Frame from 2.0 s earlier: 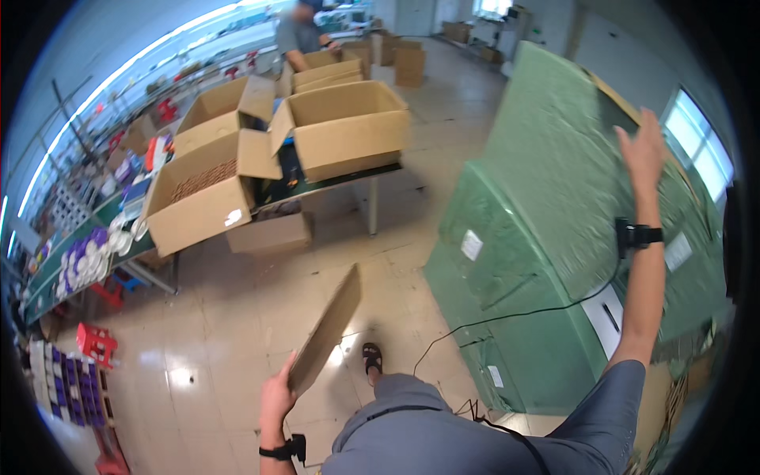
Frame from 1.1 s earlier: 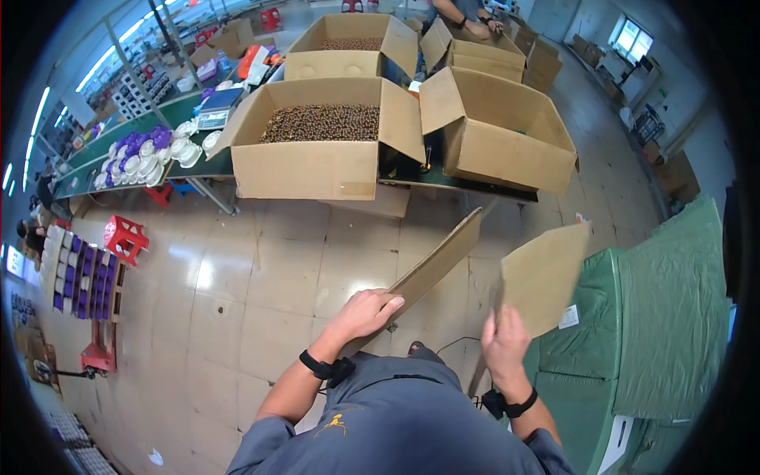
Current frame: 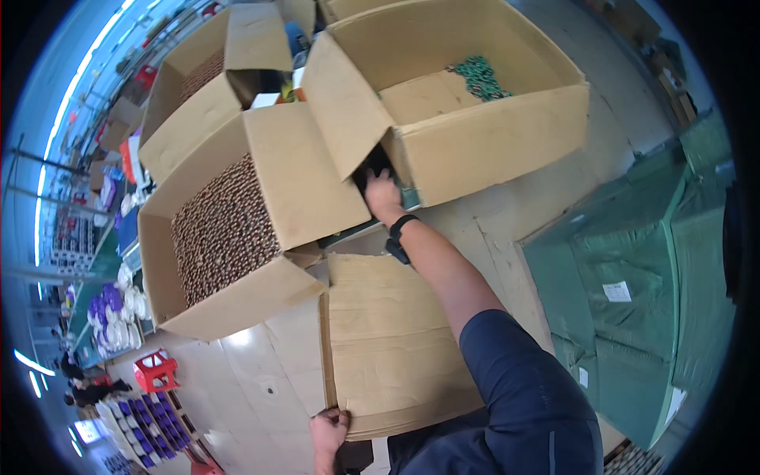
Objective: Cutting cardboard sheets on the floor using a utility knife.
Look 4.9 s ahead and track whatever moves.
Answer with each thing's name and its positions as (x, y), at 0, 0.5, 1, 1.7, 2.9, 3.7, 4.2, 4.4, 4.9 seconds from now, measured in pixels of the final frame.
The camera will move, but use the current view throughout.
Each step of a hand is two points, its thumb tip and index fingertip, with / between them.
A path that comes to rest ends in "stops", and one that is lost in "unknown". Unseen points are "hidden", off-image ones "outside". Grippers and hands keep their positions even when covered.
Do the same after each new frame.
large cardboard sheet with printed characters: (356, 442) (340, 432) (375, 385) (431, 421) (468, 359) (467, 352) (452, 329) stops
smaller plain cardboard sheet: (401, 344) (397, 347) (402, 353) (503, 385) (435, 338) (440, 334) (467, 341) (468, 340) (475, 341)
black and yellow utility knife: hidden (482, 306) outside outside (485, 414) (463, 367) (481, 383) (486, 380) (490, 380)
left hand: (343, 414)/(341, 415) (334, 398)/(330, 402) (362, 387)/(360, 379) (457, 375)/(459, 374) (372, 341)/(375, 333) (388, 303)/(388, 305) (414, 315)/(405, 294) (413, 313)/(404, 292) (433, 344)/(447, 327)
right hand: (369, 184)/(370, 173) (474, 319)/(483, 308) outside outside (479, 415)/(476, 417) (453, 369)/(456, 370) (474, 385)/(481, 383) (480, 383)/(486, 381) (484, 382)/(490, 380)

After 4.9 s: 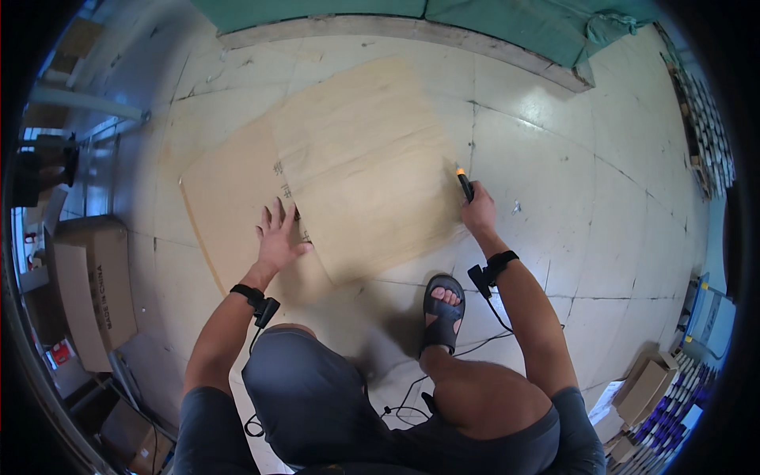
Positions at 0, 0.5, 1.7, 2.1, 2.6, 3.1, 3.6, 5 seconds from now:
large cardboard sheet with printed characters: (311, 190) (311, 190) (238, 206) (271, 197) (351, 188) (376, 190) stops
smaller plain cardboard sheet: (366, 169) (368, 174) (282, 210) (286, 259) (299, 228) (324, 214) (327, 210) (330, 206)
black and yellow utility knife: (465, 185) (466, 185) (365, 251) (460, 190) (446, 204) (508, 196) (510, 202) (429, 186)
left hand: (308, 250)/(291, 206) (320, 256)/(307, 214) (273, 274)/(281, 273) (226, 299)/(225, 284) (230, 183)/(232, 161) (316, 266)/(280, 232) (322, 266)/(277, 239) (287, 257)/(270, 240)
right hand: (466, 199)/(469, 186) (470, 198)/(470, 185) (347, 266)/(353, 267) (447, 179)/(448, 189) (439, 211)/(447, 210) (498, 209)/(515, 200) (495, 221)/(509, 210) (419, 207)/(416, 193)

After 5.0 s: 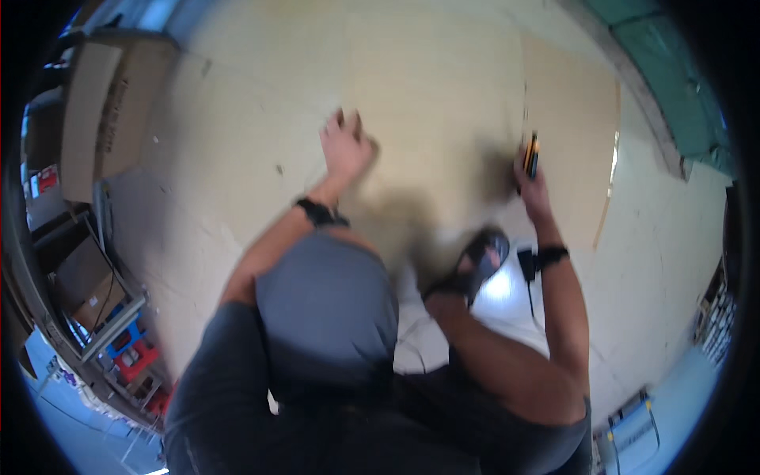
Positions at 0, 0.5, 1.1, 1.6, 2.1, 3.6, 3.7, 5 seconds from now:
smaller plain cardboard sheet: (437, 116) (423, 124) (421, 126) (420, 120) (428, 121) (413, 108) stops
black and yellow utility knife: (532, 157) (526, 157) (524, 160) (525, 157) (532, 157) (521, 141) (523, 137) (527, 69)
left hand: (364, 141)/(354, 115) (347, 150)/(330, 133) (342, 153)/(329, 135) (344, 153)/(330, 132) (363, 157)/(384, 137) (503, 98)/(504, 69) (503, 97)/(505, 69) unknown
right hand: (514, 168)/(515, 155) (512, 162)/(513, 147) (509, 166)/(509, 150) (510, 164)/(508, 150) (513, 165)/(514, 151) (509, 144)/(511, 144) (512, 139)/(511, 142) (527, 76)/(523, 71)

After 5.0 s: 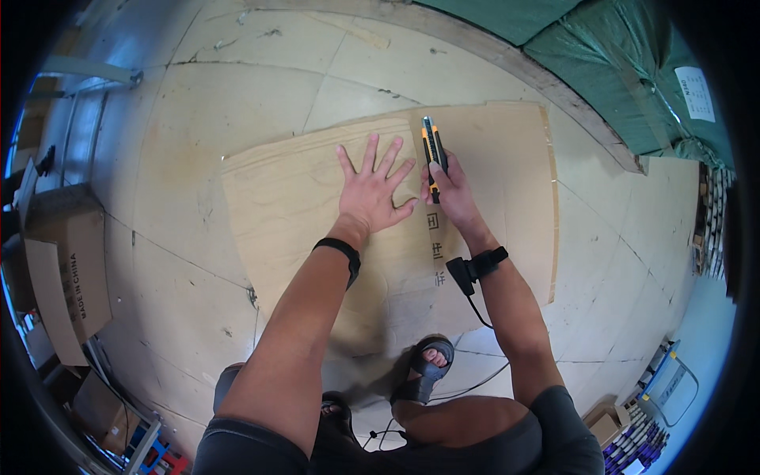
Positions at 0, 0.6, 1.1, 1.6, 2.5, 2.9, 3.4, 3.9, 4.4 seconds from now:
black and yellow utility knife: (433, 150) (425, 139) (417, 139) (416, 136) (412, 131) (421, 135) (418, 136) (416, 134) (417, 129)
right hand: (434, 162)/(430, 152) (421, 154)/(426, 157) (421, 163)/(432, 133) (417, 167)/(428, 133) (418, 160)/(425, 126) (419, 158)/(431, 140) (422, 165)/(431, 127) (418, 163)/(425, 126) (415, 155)/(422, 118)

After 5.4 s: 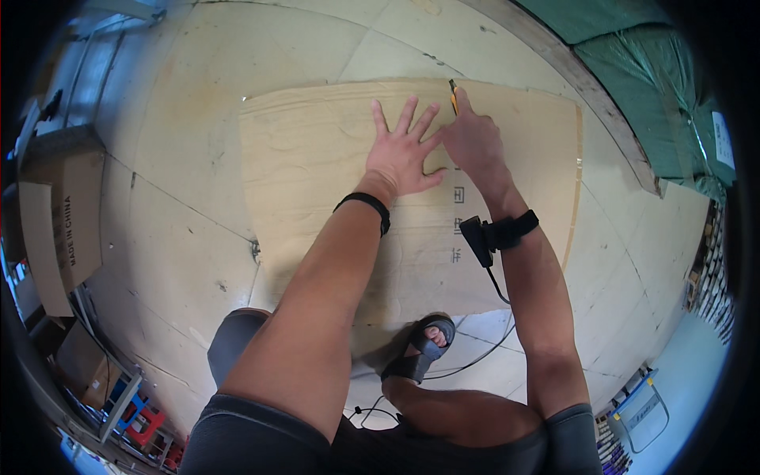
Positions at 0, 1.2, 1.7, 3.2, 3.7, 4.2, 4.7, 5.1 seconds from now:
black and yellow utility knife: (455, 101) (458, 116) (459, 124) (459, 133) (463, 146) (462, 160) (463, 179) (463, 194)
right hand: (453, 129)/(464, 93) (461, 148)/(467, 107) (457, 163)/(469, 118) (465, 152)/(466, 123) (467, 166)/(470, 136) (468, 181)/(470, 152) (471, 206)/(471, 173) (470, 222)/(471, 189)

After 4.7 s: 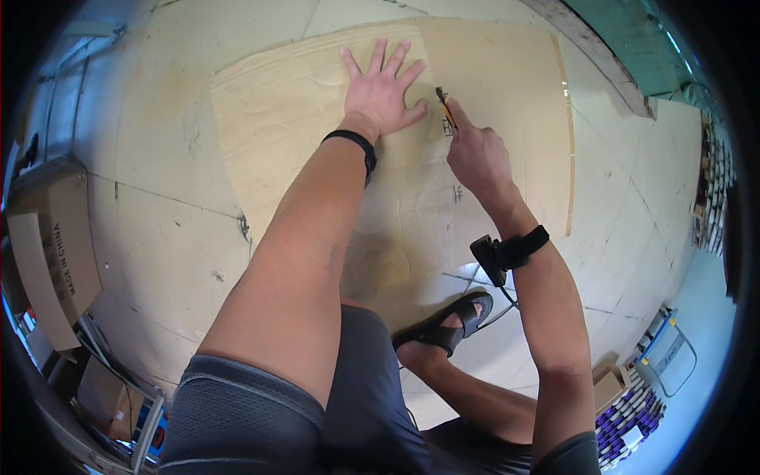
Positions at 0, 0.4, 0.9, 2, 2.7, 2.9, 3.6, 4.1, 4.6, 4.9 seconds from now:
black and yellow utility knife: (448, 112) (451, 127) (452, 146) (448, 138) (450, 150) (451, 155) (457, 178) (457, 196) (454, 191) (455, 189)
right hand: (461, 137)/(455, 105) (464, 155)/(457, 121) (466, 179)/(460, 143) (454, 167)/(456, 138) (458, 172)/(456, 141) (461, 183)/(457, 149) (468, 211)/(463, 177) (466, 229)/(463, 195) stops

